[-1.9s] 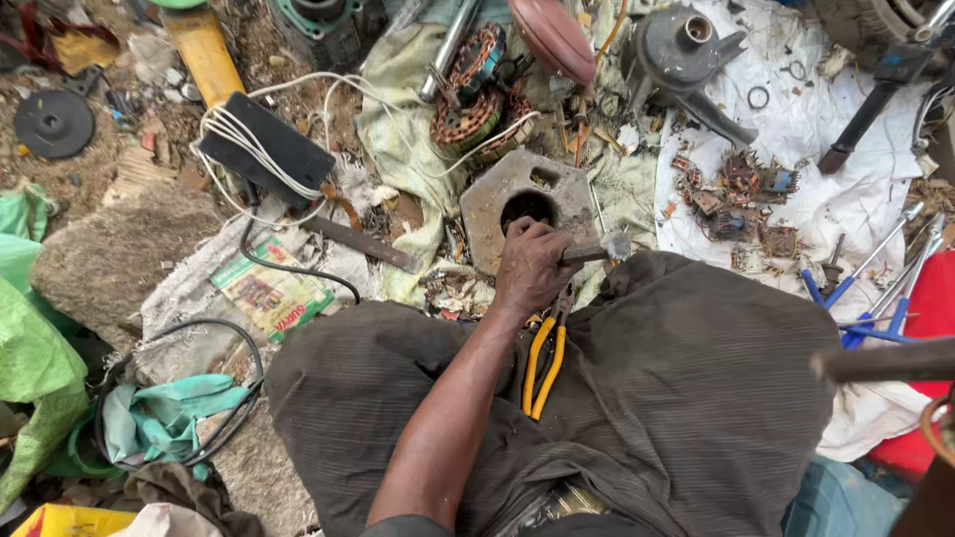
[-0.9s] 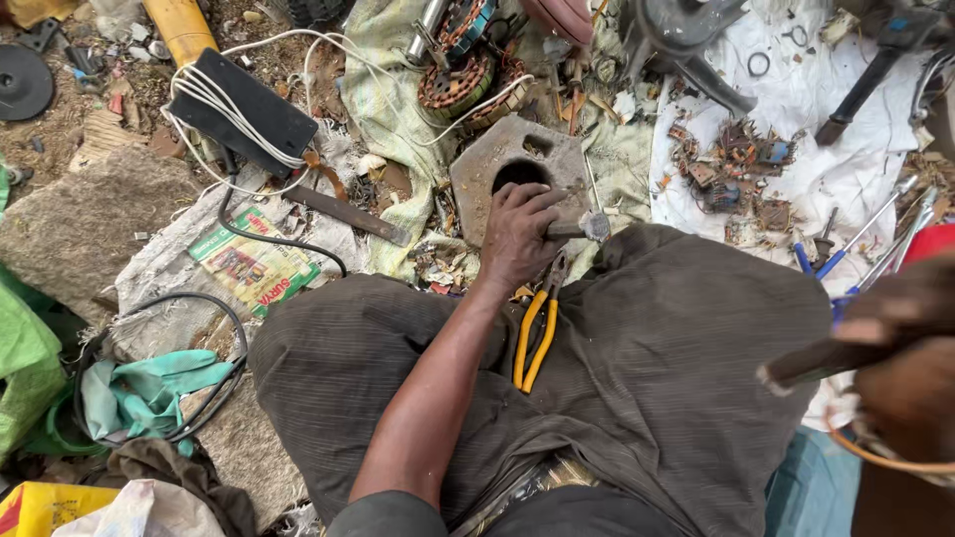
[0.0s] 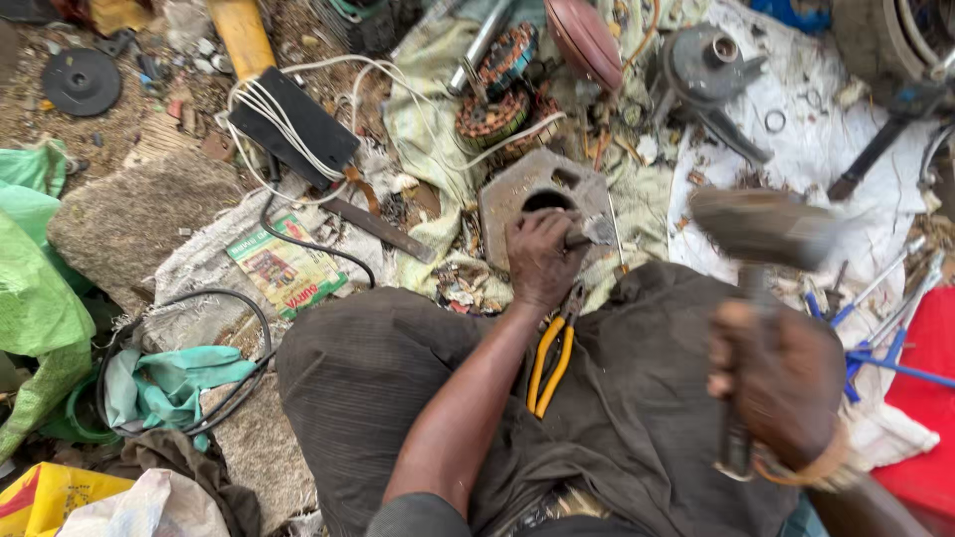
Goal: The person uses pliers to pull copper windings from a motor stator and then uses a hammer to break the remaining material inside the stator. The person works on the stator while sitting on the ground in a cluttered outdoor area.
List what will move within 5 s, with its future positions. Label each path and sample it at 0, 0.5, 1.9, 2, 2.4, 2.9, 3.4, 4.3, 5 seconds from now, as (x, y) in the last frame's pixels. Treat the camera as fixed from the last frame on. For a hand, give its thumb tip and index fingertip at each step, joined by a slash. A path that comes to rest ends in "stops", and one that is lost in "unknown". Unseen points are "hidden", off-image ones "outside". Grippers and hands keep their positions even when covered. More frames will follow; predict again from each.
short sledge hammer: (755, 283) (760, 265) (668, 252) (779, 221) (668, 282) (788, 233) (780, 279) (913, 357) (741, 233)
steel chisel: (582, 234) (579, 234) (568, 229) (576, 235) (571, 201) (578, 232) stops
left hand: (592, 243)/(580, 223) (583, 235)/(573, 213) (542, 267)/(561, 214) (552, 275)/(569, 221) (559, 268)/(560, 223) (554, 278)/(569, 223) (555, 279)/(565, 224) (569, 281)/(572, 220) (557, 276)/(565, 225)
right hand: (735, 323)/(728, 340) (731, 299)/(725, 324) (657, 268)/(667, 303) (764, 267)/(752, 292) (656, 281)/(663, 320) (754, 259)/(725, 279) (768, 265)/(741, 282) outside/(906, 299) (681, 245)/(677, 275)

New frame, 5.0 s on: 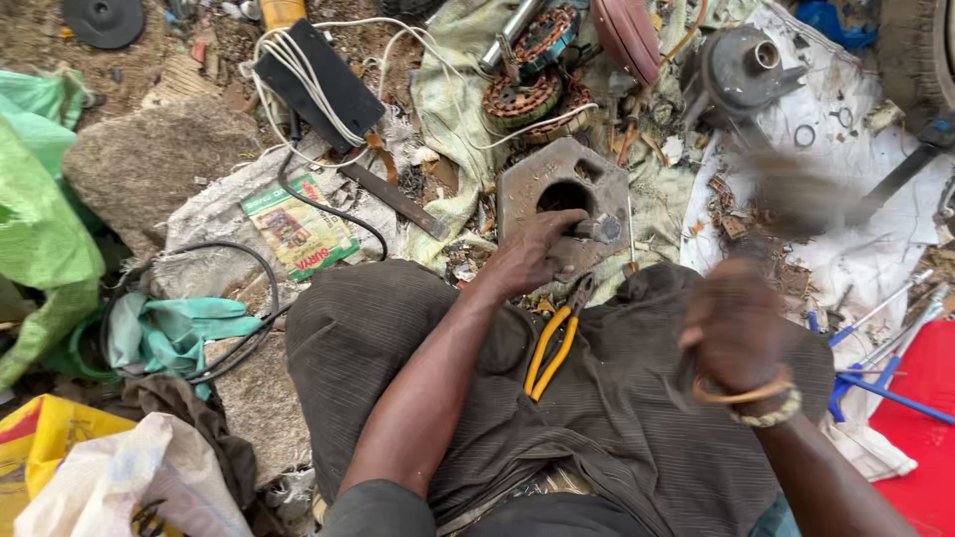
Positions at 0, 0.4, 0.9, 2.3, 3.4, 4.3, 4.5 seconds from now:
short sledge hammer: (761, 246) (895, 346) (897, 282) (811, 261) (688, 249) stops
steel chisel: (588, 228) (585, 235) (587, 237) (584, 253) (573, 252) (602, 243) (592, 249)
left hand: (565, 268)/(580, 217) (560, 270)/(584, 228) (565, 274)/(584, 223) (566, 277)/(589, 240) (559, 276)/(573, 216) (577, 273)/(573, 218) (579, 264)/(582, 220)
right hand: (699, 252)/(689, 281) outside/(911, 313) (871, 301)/(814, 305) (771, 284)/(736, 308) (562, 270)/(583, 235) (592, 257)/(608, 239) (575, 254)/(616, 244)

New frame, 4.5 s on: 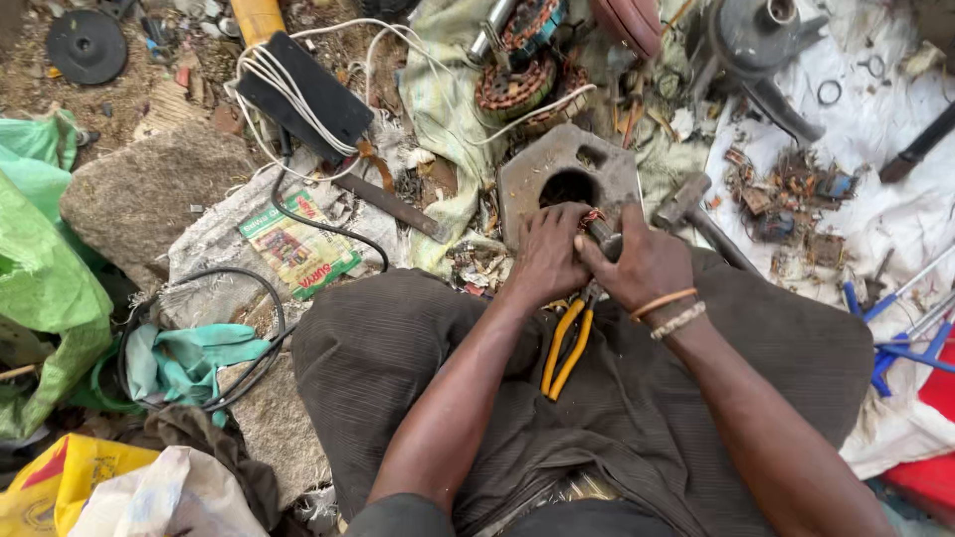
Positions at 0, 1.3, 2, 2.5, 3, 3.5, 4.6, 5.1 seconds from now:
short sledge hammer: (707, 228) (707, 228) (707, 228) (707, 228) (707, 228) (707, 222) (738, 194) (688, 187)
steel chisel: (604, 236) (642, 256) (645, 264) (590, 242) (552, 214) (566, 218) (575, 208) (575, 202)
small stator with copper windings: (589, 228) (611, 225) (578, 221) (563, 224) (546, 224) hidden hidden hidden
left hand: (591, 253)/(591, 206) (632, 263)/(593, 178) (607, 253)/(568, 202) (576, 252)/(537, 189) (550, 235)/(533, 178) (552, 228)/(562, 190) (566, 219)/(569, 188) (573, 224)/(584, 200)
right hand: (586, 243)/(629, 228) (637, 276)/(652, 254) (650, 297)/(672, 276) (600, 261)/(613, 245) (552, 232)/(583, 234) (692, 231)/(718, 228) (738, 199)/(730, 202) (684, 207)/(706, 199)

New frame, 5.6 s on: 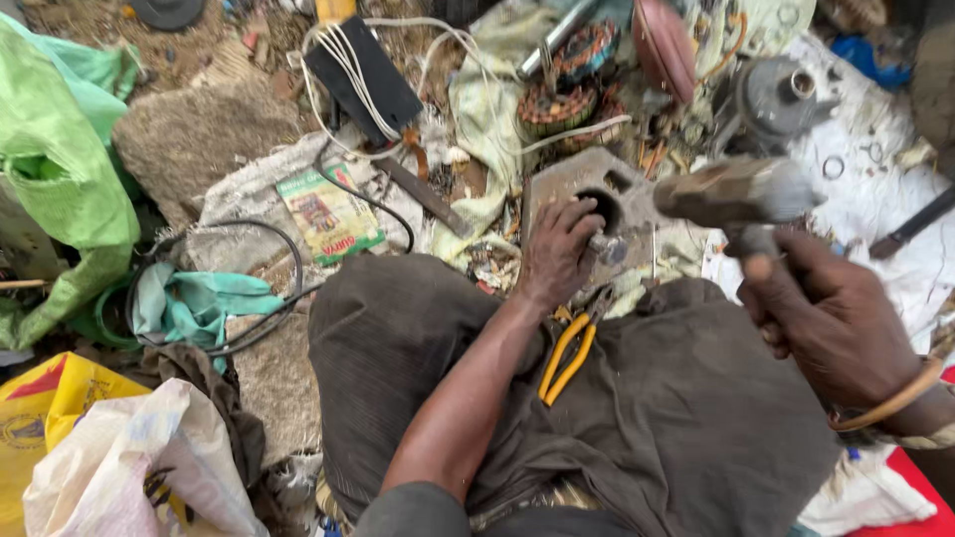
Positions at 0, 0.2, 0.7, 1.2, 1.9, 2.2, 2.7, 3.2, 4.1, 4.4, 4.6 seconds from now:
short sledge hammer: (758, 251) (673, 274) (661, 275) (671, 290) (697, 344) (695, 358) (691, 371) (728, 287) (695, 286) (687, 295) (723, 233)
steel chisel: (597, 240) (590, 239) (595, 242) (600, 245) (568, 210) (545, 196) (610, 231) (605, 235) (598, 237) stops
small stator with copper windings: hidden hidden hidden (560, 221) (573, 235) (569, 228) (547, 217) (549, 217) hidden hidden hidden
left hand: (589, 246)/(601, 223) (583, 245)/(597, 220) (597, 257)/(609, 231) (590, 255)/(615, 233) (595, 222)/(596, 193) (584, 204)/(586, 187) (597, 225)/(616, 201) (590, 234)/(604, 213) (579, 229)/(593, 218) (576, 234)/(597, 211) (559, 238)/(594, 208)
right hand: (759, 264)/(737, 263) (665, 295)/(680, 308) (643, 279)/(653, 258) (659, 293)/(656, 287) (697, 350)/(674, 336) (695, 366)/(670, 356) (693, 381)/(671, 374) (722, 307)/(706, 287) (680, 293)/(677, 284) (675, 307)/(687, 280) (713, 252)/(734, 240)

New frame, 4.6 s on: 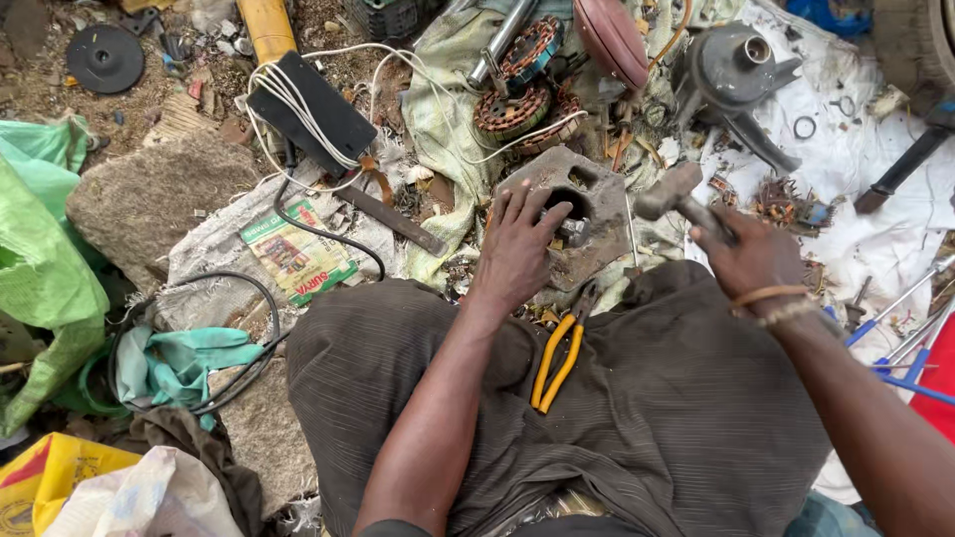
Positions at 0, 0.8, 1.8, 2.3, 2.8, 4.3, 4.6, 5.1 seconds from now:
steel chisel: (570, 230) (582, 222) (680, 220) stops
small stator with copper windings: hidden (519, 216) (540, 240) (563, 261) (529, 240) (521, 232) stops
long screwdriver: (633, 239) (633, 239) (633, 239) (633, 245) (633, 248) (616, 270) (603, 259) (563, 230)
left hand: (536, 241)/(566, 206) (509, 218)/(499, 182) (543, 232)/(530, 203) (550, 266)/(561, 241) (523, 222)/(515, 213) (539, 204)/(536, 194) (544, 209)/(538, 202) (534, 195)/(532, 192)
right hand: (693, 233)/(714, 216) (601, 241)/(612, 230) (525, 269)/(579, 201) (579, 287)/(570, 233) (651, 272)/(664, 264) (638, 307)/(642, 286) (611, 278)/(617, 266) (580, 264)/(590, 266)

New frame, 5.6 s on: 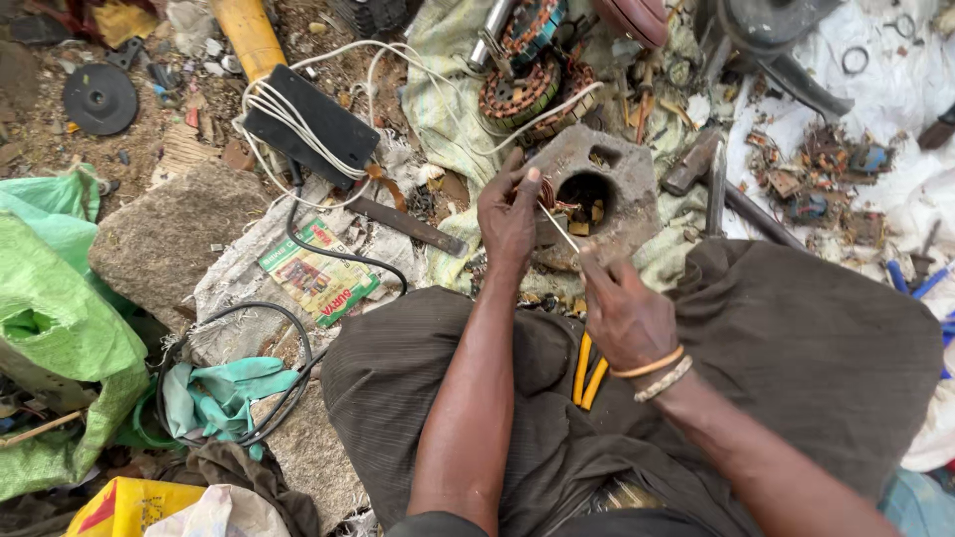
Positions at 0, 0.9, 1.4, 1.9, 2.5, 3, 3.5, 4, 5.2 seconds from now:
small stator with copper windings: (545, 213) (540, 205) (537, 205) (541, 217) (542, 218) (542, 217) (546, 215) (535, 208) (579, 232)
long screwdriver: (576, 249) (582, 262) (622, 270) (638, 273) (609, 236) (581, 225) (576, 237) (583, 254) (669, 290)
left hand: (534, 174)/(537, 171) (512, 170)/(523, 164) (562, 210)/(532, 172) (550, 196)/(535, 178) (549, 191)/(537, 178) (545, 192)/(535, 179) (538, 185)/(534, 174) (549, 185)/(525, 159) (597, 273)/(567, 192)
right hand: (585, 282)/(582, 251) (590, 288)/(594, 264) (638, 297)/(641, 279) (659, 306)/(652, 280) (636, 254)/(648, 261) (613, 245)/(619, 251) (593, 266)/(591, 245) (591, 278)/(590, 252) (688, 321)/(685, 302)

